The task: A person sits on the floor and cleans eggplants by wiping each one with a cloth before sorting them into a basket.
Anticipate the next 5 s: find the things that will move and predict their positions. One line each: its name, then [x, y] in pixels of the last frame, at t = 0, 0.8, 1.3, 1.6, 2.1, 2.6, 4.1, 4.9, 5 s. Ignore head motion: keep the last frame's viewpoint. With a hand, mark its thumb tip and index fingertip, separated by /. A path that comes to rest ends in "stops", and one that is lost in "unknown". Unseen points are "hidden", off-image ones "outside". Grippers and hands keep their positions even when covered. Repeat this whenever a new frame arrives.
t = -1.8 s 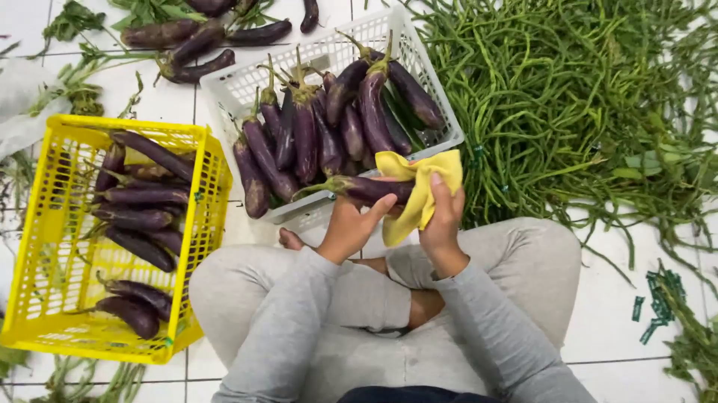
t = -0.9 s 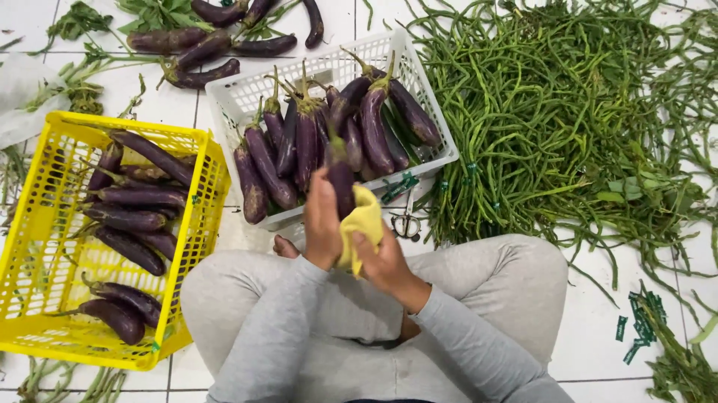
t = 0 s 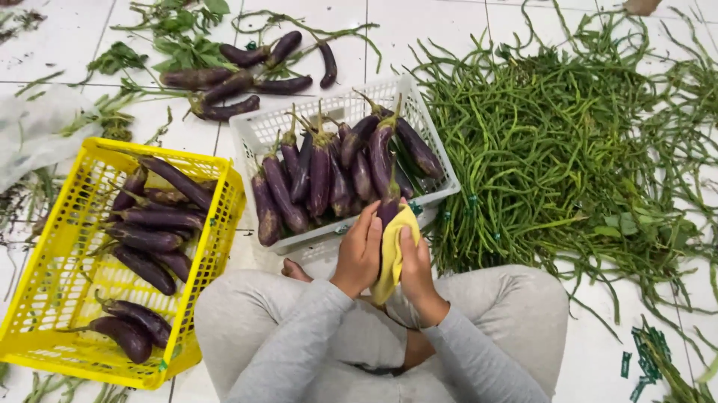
yellow cloth: [395, 246] [355, 265] [357, 253] [398, 244] [434, 228] [407, 249] [330, 316] [315, 326] [316, 327]
purple eggplant: [388, 215] [336, 205] [332, 199] [375, 208] [401, 245] [387, 216] [417, 158] stops
long purple eggplant: [179, 182] [179, 182] [179, 182] [179, 182] [179, 182] [179, 182] [176, 171] stops
left hand: [373, 222]/[383, 202] [317, 203]/[326, 180] [316, 204]/[321, 179] [374, 221]/[360, 190] [408, 265]/[411, 236] [400, 235]/[395, 220] [189, 174]/[184, 179] [210, 181]/[191, 175] [208, 184]/[191, 176]
right hand: [405, 224]/[388, 235] [347, 271]/[343, 255] [350, 260]/[347, 242] [413, 217]/[395, 211] [449, 209]/[442, 213] [416, 221]/[406, 224] [320, 330]/[310, 309] [305, 349]/[293, 332] [305, 350]/[292, 332]

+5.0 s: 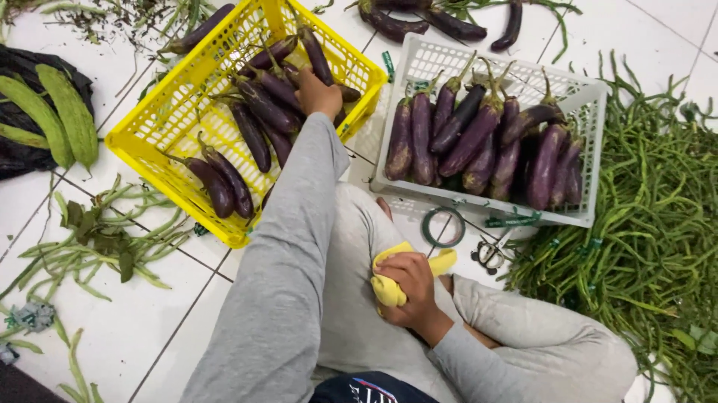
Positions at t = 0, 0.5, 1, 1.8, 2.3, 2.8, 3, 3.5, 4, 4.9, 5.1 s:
yellow cloth: [397, 278] [415, 279] [552, 248] [542, 233] [500, 234] [490, 242] [493, 236] [475, 235] [517, 253] [553, 250] [608, 265]
long purple eggplant: [317, 58] [316, 36] [547, 156] [566, 206] [550, 177] [543, 177] [545, 184] [527, 157] [526, 210] [536, 249] [538, 279]
left hand: [332, 90]/[319, 73] [336, 38]/[297, 19] [525, 157]/[521, 134] [540, 212]/[553, 186] [500, 183]/[505, 159] [493, 181]/[499, 153] [511, 192]/[522, 167] [482, 161]/[484, 131] [539, 235]/[535, 212] [557, 268]/[593, 236] [530, 255]/[575, 233]
right hand: [375, 291]/[376, 270] [398, 284]/[398, 266] [593, 264]/[587, 241] [531, 238]/[533, 223] [490, 242]/[535, 201] [472, 249]/[517, 206] [485, 248]/[490, 226] [463, 242]/[464, 228] [566, 235]/[542, 228] [599, 249]/[571, 241] [668, 274]/[631, 255]

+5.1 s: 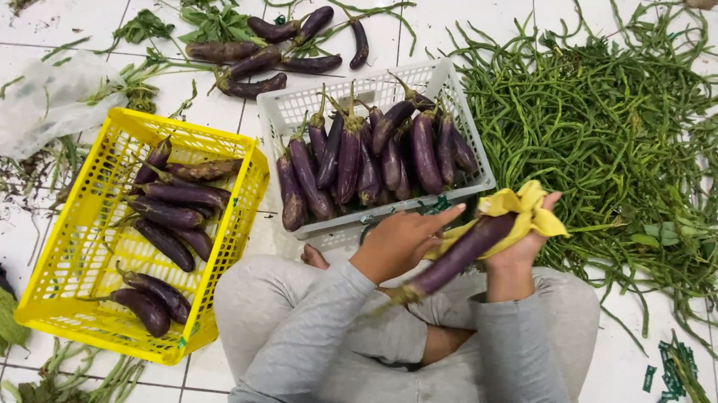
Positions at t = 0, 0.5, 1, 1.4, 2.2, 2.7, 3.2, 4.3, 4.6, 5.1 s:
yellow cloth: [518, 213] [497, 200] [513, 211] [508, 201] [508, 188] [512, 190] [520, 202] [502, 198] [429, 224] [426, 257]
long purple eggplant: [460, 254] [460, 225] [474, 228] [465, 234] [457, 224] [461, 220] [466, 206] [361, 139] [420, 158] [415, 153]
left hand: [436, 239]/[458, 204] [451, 261]/[448, 239] [449, 261]/[454, 235] [447, 261]/[451, 235] [450, 242]/[453, 218] [451, 244]/[450, 216] [435, 229]/[436, 193] [379, 184]/[385, 161] [416, 205]/[394, 172] [410, 210]/[403, 172]
right hand: [564, 199]/[531, 195] [536, 202]/[504, 193] [542, 200]/[524, 195] [497, 201]/[512, 187] [489, 192]/[511, 176] [512, 191]/[508, 181] [552, 198]/[531, 171] [519, 189]/[512, 169] [419, 241]/[433, 177] [409, 244]/[413, 221]

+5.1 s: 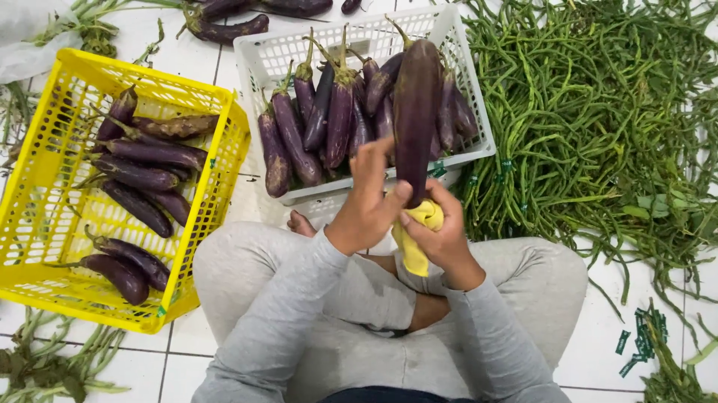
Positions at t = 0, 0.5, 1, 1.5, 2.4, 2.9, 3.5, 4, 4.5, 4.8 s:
yellow cloth: [418, 232] [436, 231] [457, 238] [454, 238] [440, 215] [465, 202] [501, 197] [503, 184] [465, 178] [506, 172]
long purple eggplant: [415, 118] [460, 111] [548, 111] [535, 111] [372, 127] [366, 126] [477, 207] [461, 203] [439, 167] [470, 197]
left hand: [409, 183]/[401, 139] [360, 135]/[363, 127] [359, 136]/[363, 130] [363, 137]/[368, 135] [388, 157]/[373, 131] [359, 143]/[365, 125] [452, 237]/[454, 230] [455, 235]/[449, 219] [411, 179]/[430, 184] [445, 213]/[455, 217]
right hand: [401, 218]/[407, 193] [464, 214]/[444, 182] [522, 228]/[497, 175] [516, 229]/[492, 180] [434, 189]/[417, 171] [514, 173]/[476, 155] [568, 175]/[534, 160] [524, 160]/[531, 143] [491, 167]/[495, 138] [541, 164]/[534, 138]

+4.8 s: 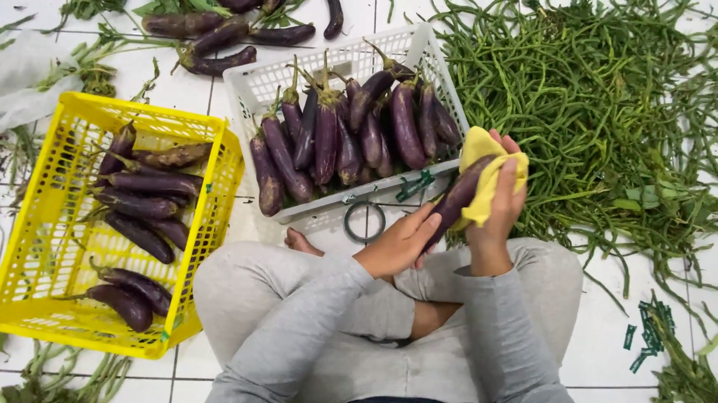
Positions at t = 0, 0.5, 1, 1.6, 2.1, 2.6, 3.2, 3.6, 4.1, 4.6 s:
yellow cloth: [487, 174] [478, 175] [424, 183] [414, 188] [492, 195] [404, 237] [405, 234] [447, 199] [370, 229] [373, 228]
long purple eggplant: [455, 199] [450, 187] [415, 166] [404, 145] [447, 206] [365, 192] [367, 167] [389, 187] [369, 150] [377, 156]
left hand: [433, 216]/[444, 220] [440, 217]/[434, 188] [398, 199]/[406, 168] [386, 203]/[389, 162] [408, 237]/[431, 193] [369, 168]/[373, 167] [371, 181]/[385, 160] [380, 193]/[387, 164] [363, 170]/[365, 144] [366, 179]/[365, 152]
right hand: [518, 164]/[510, 140] [492, 166]/[509, 129] [422, 191]/[425, 145] [412, 206]/[413, 157] [533, 167]/[507, 169] [388, 232]/[385, 193] [414, 195]/[389, 208] [491, 209]/[486, 153] [383, 226]/[394, 168] [388, 217]/[400, 169]

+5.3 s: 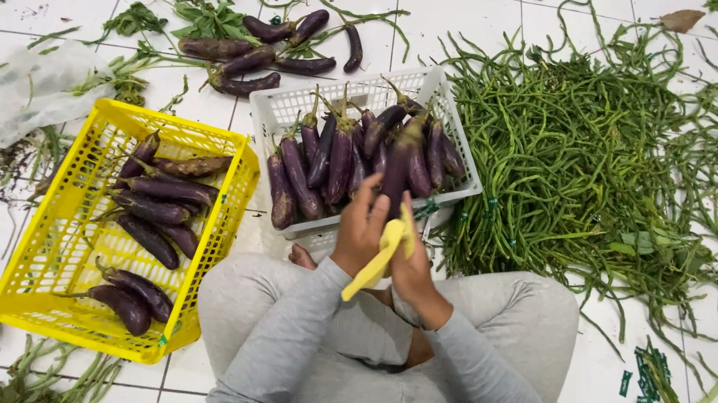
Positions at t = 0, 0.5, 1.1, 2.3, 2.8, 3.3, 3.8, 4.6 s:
yellow cloth: [384, 249] [439, 235] [448, 240] [474, 239] [461, 225] [433, 225] [408, 241] [397, 232]
long purple eggplant: [396, 177] [436, 211] [441, 221] [406, 222] [395, 217] [382, 205] [372, 178] [401, 167]
left hand: [383, 203]/[385, 177] [427, 231]/[428, 206] [433, 233]/[438, 209] [435, 243]/[435, 214] [430, 241]/[428, 211] [418, 218]/[402, 191] [361, 178]/[367, 168] [389, 196]/[391, 170]
right hand: [399, 237]/[414, 192] [432, 223]/[457, 189] [423, 225]/[432, 196] [505, 223]/[487, 221] [477, 209]/[478, 208] [443, 205]/[446, 200] [409, 222]/[417, 213] [403, 227]/[406, 193]

